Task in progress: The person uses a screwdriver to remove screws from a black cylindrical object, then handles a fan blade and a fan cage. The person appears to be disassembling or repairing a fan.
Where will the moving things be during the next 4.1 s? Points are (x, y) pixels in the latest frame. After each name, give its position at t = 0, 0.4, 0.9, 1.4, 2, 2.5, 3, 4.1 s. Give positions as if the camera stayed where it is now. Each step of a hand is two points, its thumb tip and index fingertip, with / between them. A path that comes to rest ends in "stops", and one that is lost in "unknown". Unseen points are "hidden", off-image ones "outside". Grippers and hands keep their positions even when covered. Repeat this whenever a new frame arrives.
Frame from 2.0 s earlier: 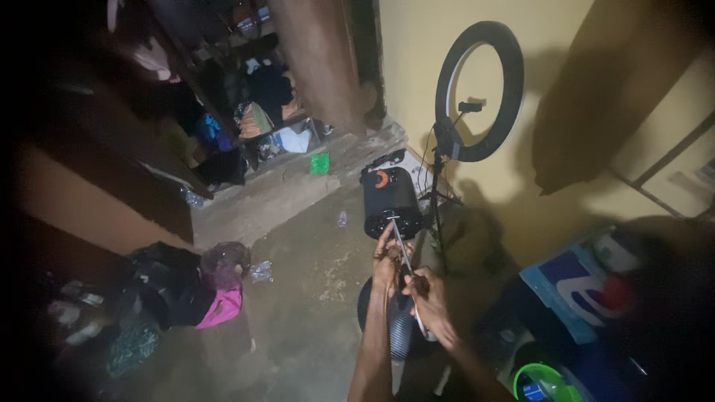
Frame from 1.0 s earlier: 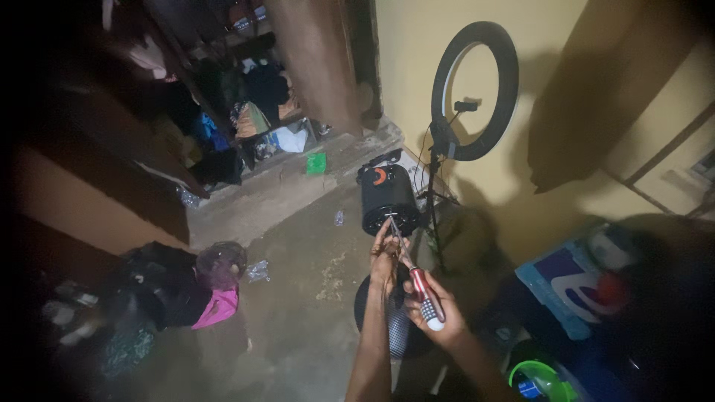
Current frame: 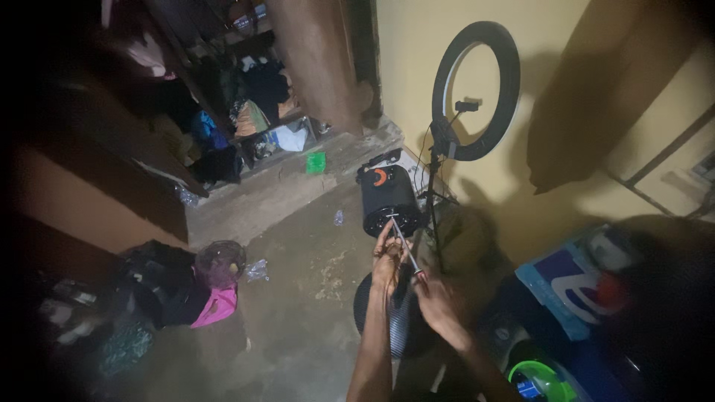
left hand: (400, 241)/(393, 221) (405, 242)/(396, 221) (403, 244)/(395, 223) (399, 245)/(390, 224) (398, 240)/(406, 234) (399, 236)/(403, 234) (390, 234)/(397, 233) (395, 231)/(405, 235)
right hand: (416, 288)/(423, 279) (410, 289)/(412, 274) (409, 290)/(412, 268) (411, 277)/(400, 277) (414, 264)/(404, 268) (410, 281)/(408, 293) (416, 276)/(414, 282) (422, 274)/(411, 274)

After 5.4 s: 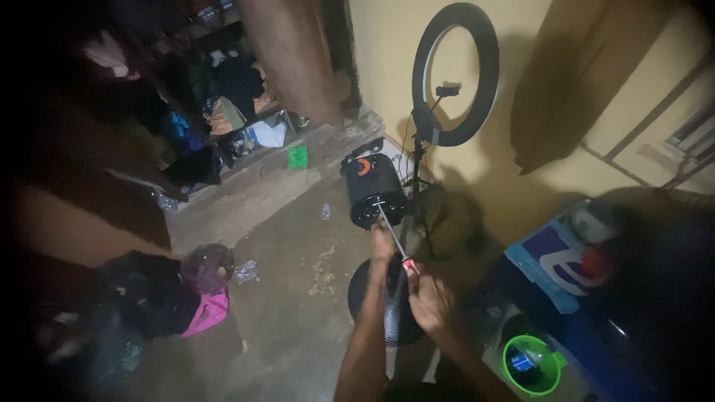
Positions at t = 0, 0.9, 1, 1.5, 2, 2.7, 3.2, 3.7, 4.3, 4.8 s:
left hand: (384, 213)/(392, 223) (385, 216)/(389, 232) (383, 218)/(388, 231) (384, 221)/(383, 225) (390, 227)/(390, 228) (386, 225)/(385, 228) (385, 222)/(392, 232) (385, 222)/(388, 233) (383, 221)/(388, 226) (382, 225)/(378, 228)
right hand: (409, 276)/(414, 289) (404, 270)/(404, 278) (405, 267)/(406, 284) (399, 263)/(393, 268) (407, 262)/(393, 274) (409, 265)/(408, 270) (418, 261)/(406, 268) (405, 263)/(406, 274) (403, 273)/(394, 279) (404, 262)/(402, 265)

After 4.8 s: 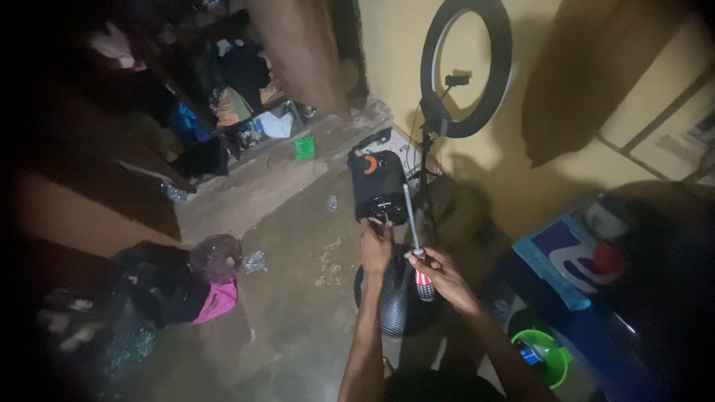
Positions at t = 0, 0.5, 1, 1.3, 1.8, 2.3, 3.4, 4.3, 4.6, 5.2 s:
screwdriver with stars-and-stripes handle: (418, 250) (414, 246) (410, 249) (462, 255) (567, 295) (539, 308) (590, 271) (612, 265) (662, 261) hidden
left hand: (387, 221)/(383, 225) (401, 279)/(400, 265) (363, 258)/(366, 254) (402, 248)/(409, 240) (500, 265)/(497, 246) (516, 282)/(507, 273) (602, 231)/(599, 230) (616, 244)/(610, 239) (668, 254)/(673, 233) outside
right hand: (410, 260)/(408, 262) (403, 254)/(399, 252) (463, 236)/(444, 239) (524, 272)/(501, 263) (631, 333)/(609, 332) (571, 352)/(570, 350) (585, 296)/(601, 296) (594, 295)/(598, 288) (694, 296)/(659, 283) outside

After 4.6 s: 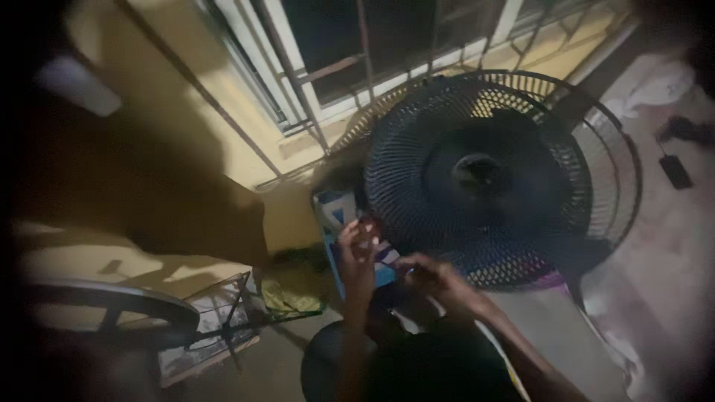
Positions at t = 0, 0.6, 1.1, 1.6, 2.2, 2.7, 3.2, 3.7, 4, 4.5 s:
black rear fan cage with center hole: (476, 173) (481, 191) (460, 197) (471, 196) (392, 244) outside outside outside outside outside
left hand: (374, 242)/(359, 224) (400, 183)/(374, 164) (347, 219)/(340, 206) (347, 225)/(344, 221) (278, 347)/(262, 349) outside outside outside outside outside
right hand: (411, 265)/(395, 269) (569, 155)/(571, 139) (578, 141)/(570, 113) (598, 123)/(589, 96) (502, 123)/(491, 107) (333, 245)/(324, 239) (271, 348)/(268, 335) (290, 336)/(290, 332) (293, 344)/(302, 336) (308, 341)/(300, 333)

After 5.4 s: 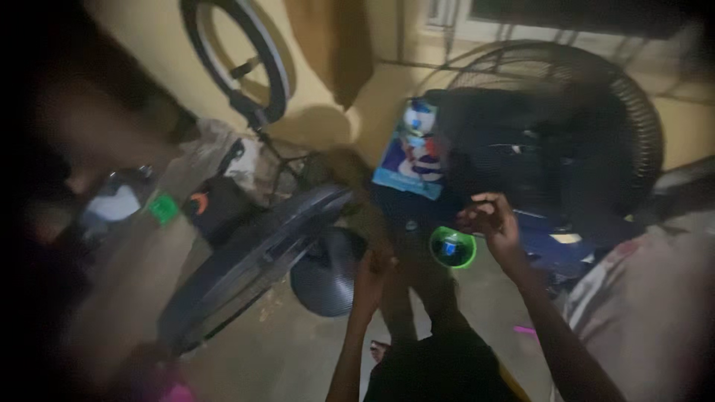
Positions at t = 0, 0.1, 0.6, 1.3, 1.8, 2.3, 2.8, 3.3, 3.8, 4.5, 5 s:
black plastic fan blade: (525, 159) (525, 159) (525, 159) (520, 186) (522, 182) (521, 186) (526, 182) (523, 182) (523, 177) (513, 176) (521, 169)
left hand: (393, 260)/(392, 254) (414, 248)/(410, 239) (505, 220)/(507, 213) (513, 200)/(515, 196) (515, 199)/(517, 194) (508, 202)/(510, 197) (518, 207)/(511, 199) (511, 200)/(509, 193) (511, 196)/(507, 188) (514, 180)/(502, 187) (523, 179)/(521, 182)
right hand: (483, 209)/(475, 200) (504, 212)/(498, 206) (559, 203)/(553, 203) (545, 210)/(547, 207) (546, 198)/(546, 197) (548, 200)/(542, 199) (541, 202)/(531, 198) (544, 196)/(527, 192) (550, 203)/(529, 188) (529, 204)/(525, 199) (537, 191)/(532, 187)

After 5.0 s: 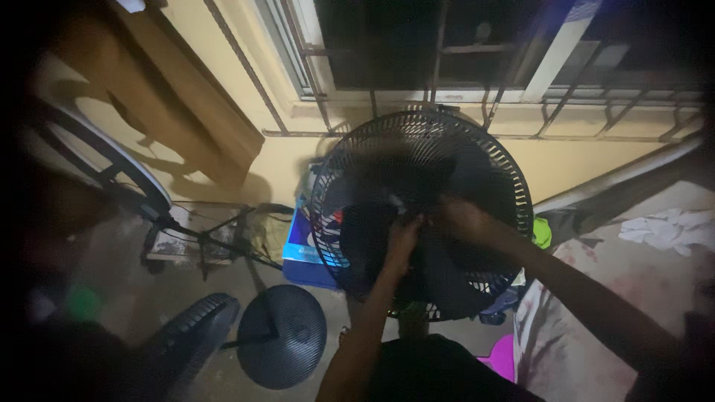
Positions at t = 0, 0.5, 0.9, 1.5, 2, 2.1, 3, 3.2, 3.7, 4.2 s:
black plastic fan blade: (418, 207) (419, 203) (409, 197) (409, 187) (418, 192) (420, 193) (389, 191) (391, 194) (404, 191) (409, 205)
left hand: (420, 218)/(421, 218) (423, 215)/(419, 216) (408, 210)/(401, 206) (414, 202)/(397, 191) (413, 205)/(412, 185) (410, 212)/(415, 190) (371, 206)/(376, 202) (389, 207)/(398, 208) (409, 203)/(412, 206) (412, 216)/(410, 220)
right hand: (436, 225)/(432, 219) (445, 216)/(437, 209) (426, 216)/(421, 209) (437, 193)/(424, 190) (422, 200)/(410, 199) (422, 199)/(411, 198) (427, 188)/(411, 172) (431, 181)/(398, 177) (437, 185)/(420, 178) (444, 203)/(439, 200)

